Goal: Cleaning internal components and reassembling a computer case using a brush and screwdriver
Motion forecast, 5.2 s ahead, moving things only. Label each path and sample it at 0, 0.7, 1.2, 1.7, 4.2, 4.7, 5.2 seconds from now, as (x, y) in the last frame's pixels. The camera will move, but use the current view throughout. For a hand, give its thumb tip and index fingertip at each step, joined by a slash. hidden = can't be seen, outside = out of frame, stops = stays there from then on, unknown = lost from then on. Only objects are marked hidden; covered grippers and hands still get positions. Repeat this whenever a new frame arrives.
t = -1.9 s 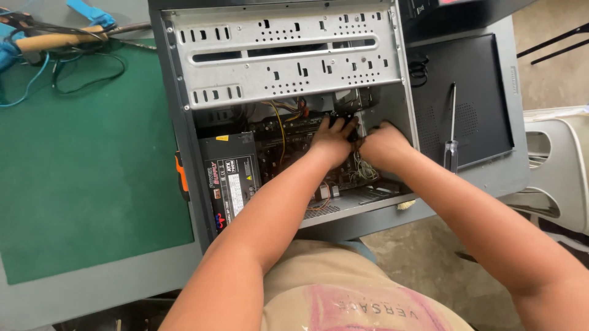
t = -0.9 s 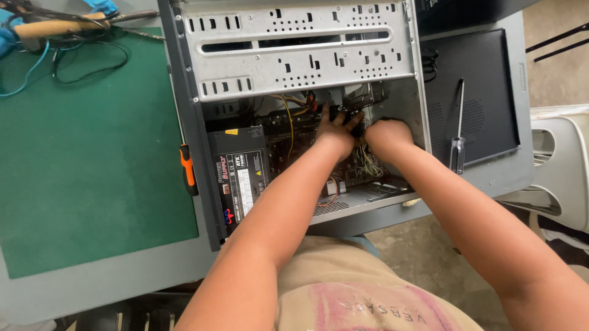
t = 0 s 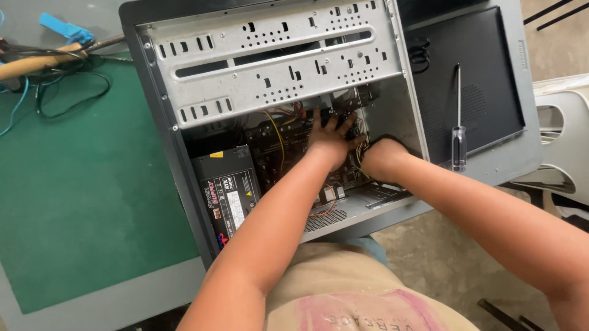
blue and yellow paintbrush: hidden hidden hidden hidden (382, 167) (519, 101) (270, 58)
left hand: (337, 159)/(360, 137) (354, 156)/(353, 154) (344, 152)/(348, 152) (341, 150)/(349, 150) unknown
right hand: (372, 161)/(380, 170) (370, 153)/(376, 161) (366, 159)/(371, 167) (371, 160)/(375, 168) (391, 188)/(400, 178) (486, 99)/(477, 96) (252, 93)/(248, 96)

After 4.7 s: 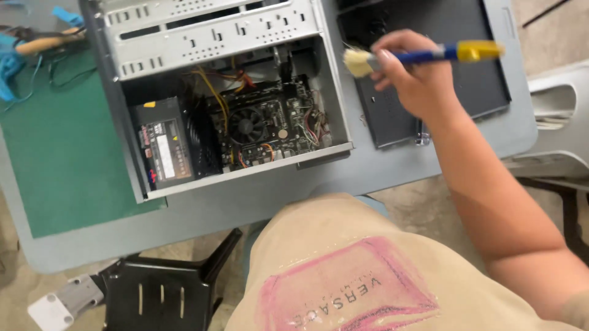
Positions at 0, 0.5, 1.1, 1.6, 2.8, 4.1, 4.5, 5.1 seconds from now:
blue and yellow paintbrush: (423, 56) (188, 27) outside outside (148, 62) (272, 10) outside (285, 60)
right hand: (379, 53)/(376, 52) (168, 53)/(169, 57) outside outside unknown

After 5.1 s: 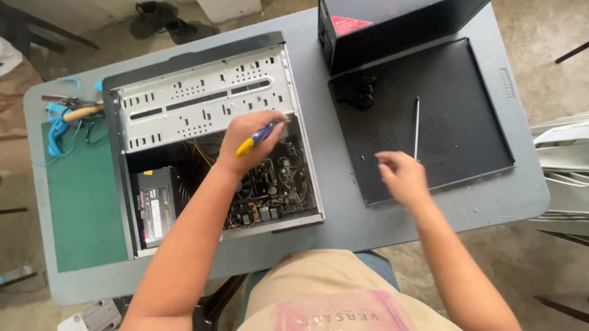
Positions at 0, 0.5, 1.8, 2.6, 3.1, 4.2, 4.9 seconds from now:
blue and yellow paintbrush: (261, 134) (348, 130) (449, 225) outside outside outside (243, 213)
coiled black data cable: (362, 92) (362, 92) (348, 161) (194, 239) (201, 260) outside (118, 300)
left hand: (280, 124)/(286, 120) (336, 155)/(334, 148) (332, 129)/(359, 129) (147, 222)/(188, 210) (133, 219)/(187, 206) (56, 272)/(76, 319) (77, 326)/(135, 261)
right hand: (381, 167)/(379, 156) (362, 188)/(352, 148) (396, 197)/(389, 184) (174, 308)/(181, 310) (165, 295)/(164, 293) outside/(209, 321) (246, 254)/(236, 237)

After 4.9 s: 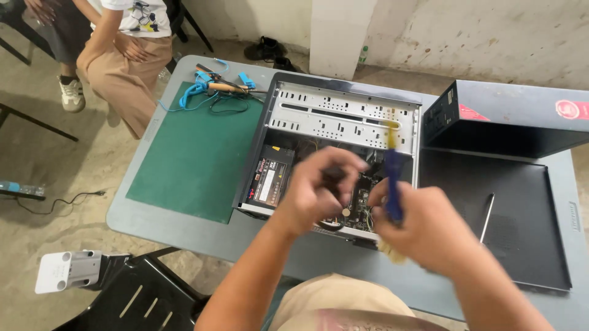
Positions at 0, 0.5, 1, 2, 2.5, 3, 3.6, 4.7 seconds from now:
blue and yellow paintbrush: (393, 191) (323, 240) (310, 200) (337, 197) (336, 200) (303, 224) (307, 229) (306, 231)
coiled black data cable: (333, 195) (342, 194) (347, 194) (351, 196) (360, 190) (385, 204) (391, 213) (394, 217)
left hand: (337, 188)/(356, 174) (348, 239)/(347, 245) (330, 189)/(325, 198) (336, 210)/(332, 206) (333, 208)/(328, 208) (327, 229)/(315, 223) (327, 238)/(319, 234) (325, 238)/(317, 233)
right hand: (380, 224)/(372, 209) (340, 229)/(343, 226) (374, 190)/(371, 178) (352, 179)/(358, 161) (374, 175)/(375, 172) (393, 183)/(397, 190) (393, 195)/(397, 197) (389, 189)/(397, 193)

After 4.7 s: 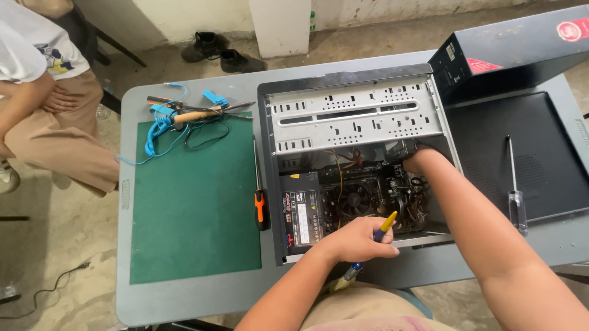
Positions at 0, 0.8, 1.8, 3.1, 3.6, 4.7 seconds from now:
blue and yellow paintbrush: (366, 252) (366, 246) (346, 197) (346, 207) (491, 200) (489, 199)
coiled black data cable: (416, 187) hidden (398, 163) (407, 169) stops
left hand: (391, 253)/(378, 250) (402, 229)/(387, 231) (356, 181)/(342, 172) (360, 180)/(359, 177) (369, 174)/(365, 170) (375, 171)/(370, 169)
right hand: (402, 161)/(410, 161) (407, 206)/(395, 177) (400, 166)/(407, 169) (389, 200)/(398, 174) (474, 213)/(462, 209) (488, 214)/(468, 211)

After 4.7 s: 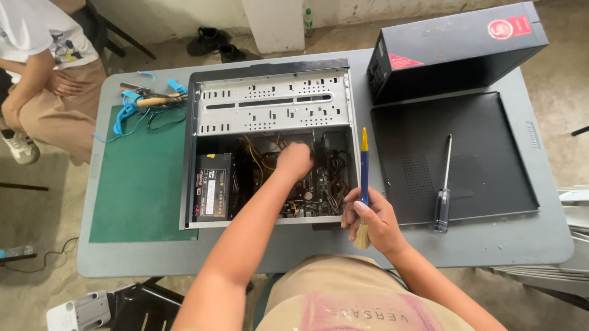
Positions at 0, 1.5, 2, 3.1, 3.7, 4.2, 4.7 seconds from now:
blue and yellow paintbrush: (364, 188) (331, 159) (334, 160) (373, 180) (371, 182) stops
multicolored power cable bundle: (291, 147) (271, 157) (276, 154) (285, 152) (283, 156) (294, 154) (301, 154)
left hand: (305, 161)/(303, 160) (284, 161)/(294, 158) (286, 158)/(294, 156) (319, 175)/(300, 157) (311, 167)/(303, 165) (319, 157)/(320, 160) (334, 160)/(328, 155)
right hand: (357, 201)/(347, 199) (309, 153)/(303, 150) (308, 158)/(302, 155) (354, 167)/(347, 163) (352, 167)/(346, 163) stops

